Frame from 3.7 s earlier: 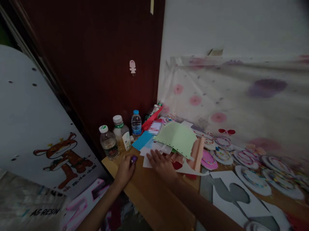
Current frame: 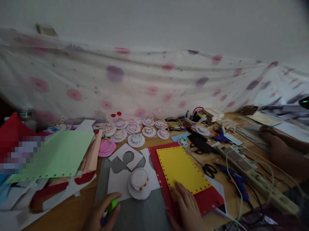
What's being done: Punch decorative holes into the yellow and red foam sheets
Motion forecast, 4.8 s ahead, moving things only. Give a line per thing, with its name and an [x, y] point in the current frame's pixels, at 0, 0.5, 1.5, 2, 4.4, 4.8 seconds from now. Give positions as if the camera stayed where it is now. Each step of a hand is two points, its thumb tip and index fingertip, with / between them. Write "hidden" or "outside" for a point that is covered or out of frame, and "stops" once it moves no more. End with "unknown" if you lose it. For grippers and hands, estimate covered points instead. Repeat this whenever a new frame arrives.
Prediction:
green craft punch: [113, 205] [122, 200] [114, 187] [108, 177] hidden hidden
purple craft punch: [104, 218] [115, 212] [106, 193] hidden hidden hidden
yellow foam sheet: [181, 169] [184, 169] [171, 169] stops
red foam sheet: [188, 186] [192, 188] [181, 183] stops
white paper cake with red trim: [140, 182] [140, 182] [132, 181] [126, 170] stops
white paper with circular cutouts: [127, 176] [127, 176] [127, 176] [122, 182] stops
left hand: [119, 205]/[121, 197] [131, 198]/[128, 192] [122, 185]/[119, 183] [113, 176]/[112, 172] unknown
right hand: [174, 207]/[172, 188] [169, 191]/[171, 174] [141, 193]/[143, 173] [139, 181]/[139, 167] outside/[169, 225] outside/[168, 225]

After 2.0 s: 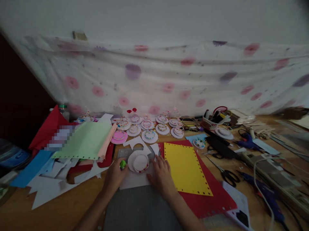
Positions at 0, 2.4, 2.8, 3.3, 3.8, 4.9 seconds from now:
green craft punch: [123, 165] hidden hidden hidden [128, 208] [138, 198]
yellow foam sheet: [186, 168] [186, 168] [186, 168] [186, 168] [186, 168] [172, 166]
right hand: [151, 174]/[151, 160] outside/[179, 220] outside/[178, 219] outside/[175, 229] [198, 223]/[193, 208] [172, 194]/[170, 174]

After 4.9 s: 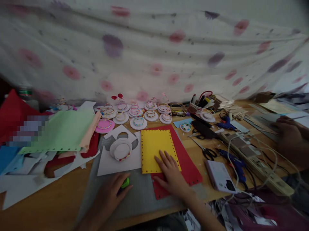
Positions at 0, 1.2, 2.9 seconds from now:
green craft punch: [126, 183] [118, 178] [120, 184]
purple craft punch: hidden [125, 195] [126, 186]
yellow foam sheet: [158, 150] [147, 158] [148, 160]
left hand: [129, 186]/[130, 175] [125, 193]/[131, 181] [103, 208]/[98, 201]
right hand: [158, 175]/[156, 158] [159, 197]/[155, 191] [115, 194]/[115, 180]

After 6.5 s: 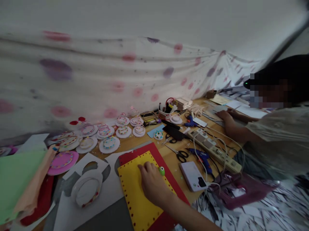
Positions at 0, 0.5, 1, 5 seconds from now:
light green and peach paper sheets: [22, 183] [4, 189] outside [53, 181]
white paper cake with red trim: [87, 189] [87, 189] [84, 197] hidden
right hand: [145, 180]/[139, 170] [135, 172]/[126, 166] [75, 189]/[64, 194] [45, 170]/[58, 158]

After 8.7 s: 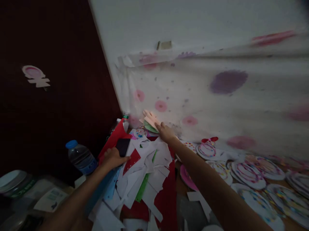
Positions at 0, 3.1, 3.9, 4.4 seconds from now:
light green and peach paper sheets: [152, 122] [163, 130] stops
smartphone: [123, 147] [132, 155] stops
left hand: [129, 157]/[118, 151] outside outside unknown

